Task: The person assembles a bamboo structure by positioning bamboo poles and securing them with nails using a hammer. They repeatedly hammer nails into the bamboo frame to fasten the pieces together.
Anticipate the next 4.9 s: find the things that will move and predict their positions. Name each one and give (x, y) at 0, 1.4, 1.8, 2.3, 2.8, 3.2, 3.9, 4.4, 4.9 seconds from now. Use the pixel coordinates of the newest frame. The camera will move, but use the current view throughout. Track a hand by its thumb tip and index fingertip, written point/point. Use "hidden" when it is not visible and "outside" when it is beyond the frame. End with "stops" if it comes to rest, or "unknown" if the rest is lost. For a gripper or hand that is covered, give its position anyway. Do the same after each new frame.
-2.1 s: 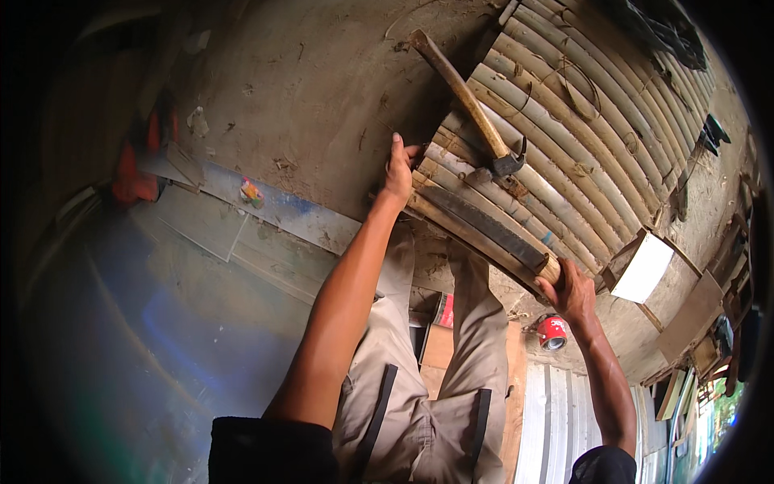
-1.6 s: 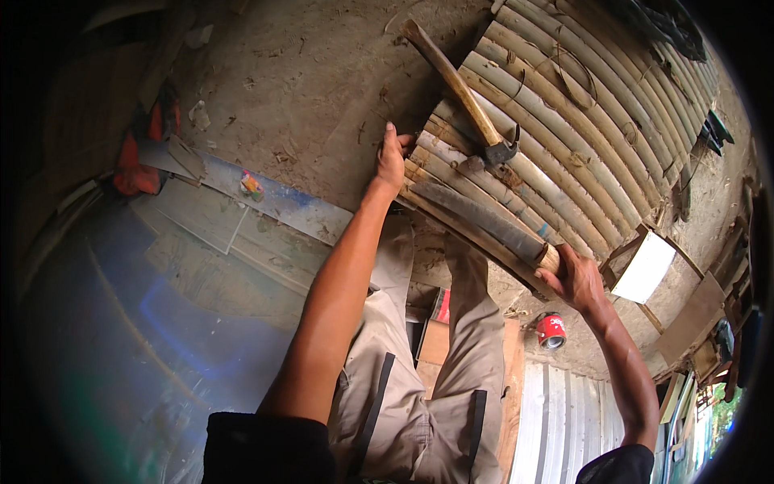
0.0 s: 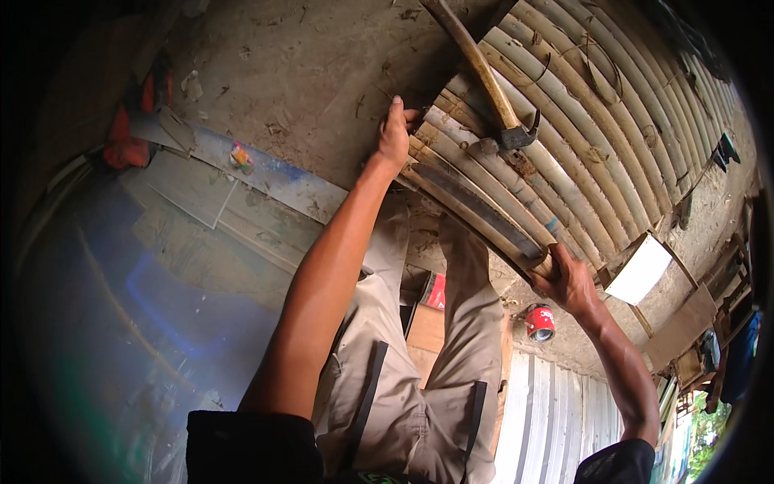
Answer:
wooden-handled claw hammer: (487, 75) (487, 75) (490, 49) (496, 197) (478, 204) (478, 188) (435, 200) (429, 198) (427, 208)
wooden-handled machete: (496, 218) (581, 94) stops
left hand: (394, 98)/(418, 111) (418, 90)/(430, 98) (433, 93)/(444, 92) (437, 88)/(458, 120) (436, 86)/(449, 95) (434, 92)/(442, 85) (431, 88)/(457, 103) (414, 84)/(461, 123) (391, 93)/(435, 111)
right hand: (533, 278)/(550, 254) (576, 145)/(602, 132) (487, 73)/(505, 61) (481, 227)/(491, 192) (468, 221)/(497, 186) (481, 222)/(493, 179) (426, 237)/(448, 195) (419, 241)/(446, 192) (413, 241)/(442, 200)

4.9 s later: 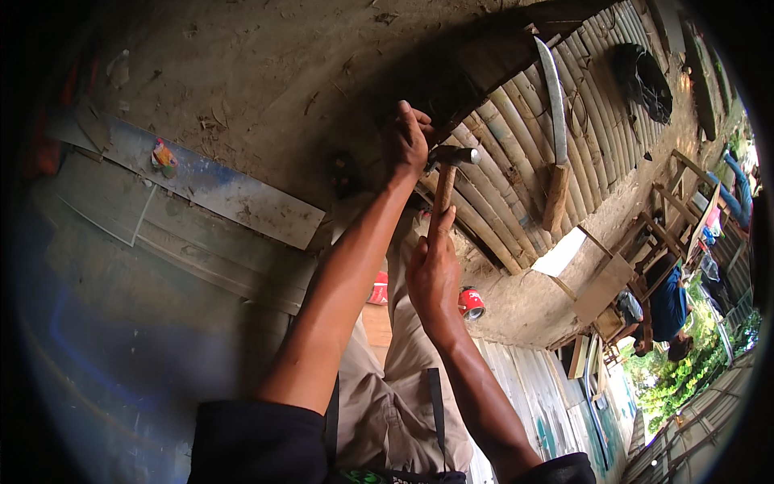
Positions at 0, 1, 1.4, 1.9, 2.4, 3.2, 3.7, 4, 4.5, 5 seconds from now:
wooden-handled claw hammer: (440, 213) (446, 209) (455, 205) (492, 232) (483, 208) (498, 164) (500, 166) (510, 189) (521, 185) (514, 183)
left hand: (403, 102)/(427, 123) (405, 101)/(425, 128) (400, 100)/(422, 127) (404, 111)/(423, 125) (426, 111)/(425, 131) (420, 112)/(425, 134) (423, 114)/(424, 133) (416, 112)/(425, 134) (409, 175)/(380, 160) (422, 181)/(380, 163)
right hand: (422, 244)/(457, 206) (434, 243)/(466, 199) (449, 240)/(472, 198) (481, 246)/(477, 256) (486, 217)/(476, 223) (505, 180)/(504, 195) (509, 186)/(506, 201) (517, 214)/(511, 204) (510, 212)/(529, 193) (540, 181)/(560, 172)

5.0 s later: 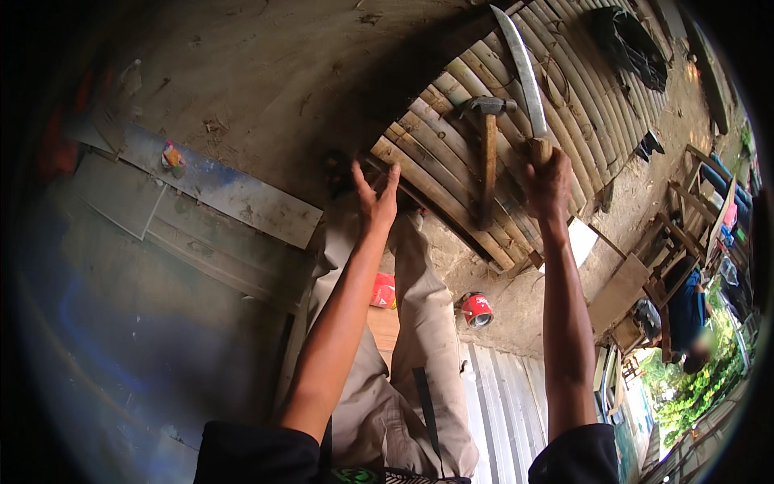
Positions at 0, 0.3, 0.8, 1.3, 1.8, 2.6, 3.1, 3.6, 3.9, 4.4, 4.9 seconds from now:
wooden-handled machete: (535, 109) (508, 179) (453, 218) (444, 220) (439, 215) (433, 218) (431, 214) (438, 215) (429, 209) (476, 212) (529, 136)
left hand: (397, 167)/(359, 153) (397, 164)/(362, 139) (373, 146)/(365, 132) (372, 139)/(371, 132) (370, 138)/(370, 136) (370, 138)/(372, 136) (369, 139)/(370, 136) (372, 138)/(374, 137) (372, 140)/(373, 139) (375, 140)/(375, 131) (380, 148)/(381, 130)
right hand: (528, 163)/(551, 153) (504, 235)/(521, 225) (461, 264)/(477, 250) (453, 269)/(461, 251) (446, 267)/(447, 253) (439, 272)/(441, 259) (438, 259)/(455, 246) (445, 271)/(449, 256) (437, 258)/(452, 239) (448, 269)/(459, 260) (506, 178)/(524, 171)

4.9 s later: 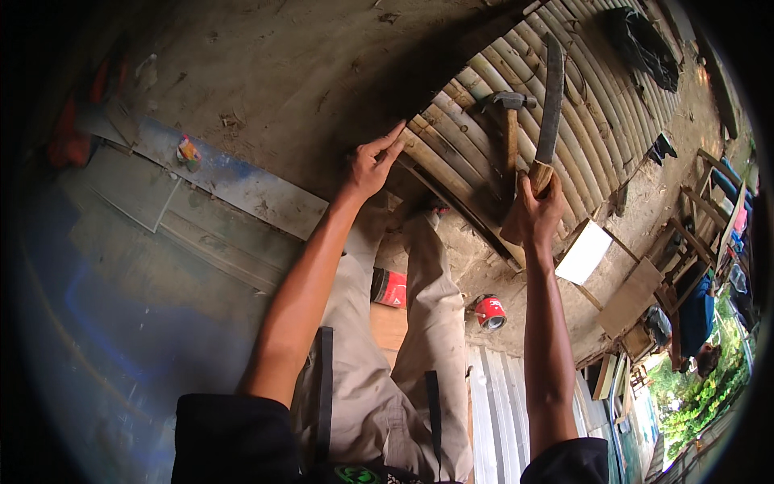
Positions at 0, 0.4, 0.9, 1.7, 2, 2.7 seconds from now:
wooden-handled claw hammer: (512, 152) (514, 151) (474, 160) (483, 133) (484, 148) (485, 147)
left hand: (402, 141)/(402, 124) (402, 142)/(403, 126) (405, 141)/(405, 129) (409, 145)/(408, 136) (409, 147)/(407, 141) (405, 147)/(402, 140)
right hand: (525, 174)/(543, 168) (502, 158)/(520, 145) (479, 156)/(474, 165) (489, 130)/(493, 153) (490, 142)/(495, 162) (489, 138)/(493, 159)

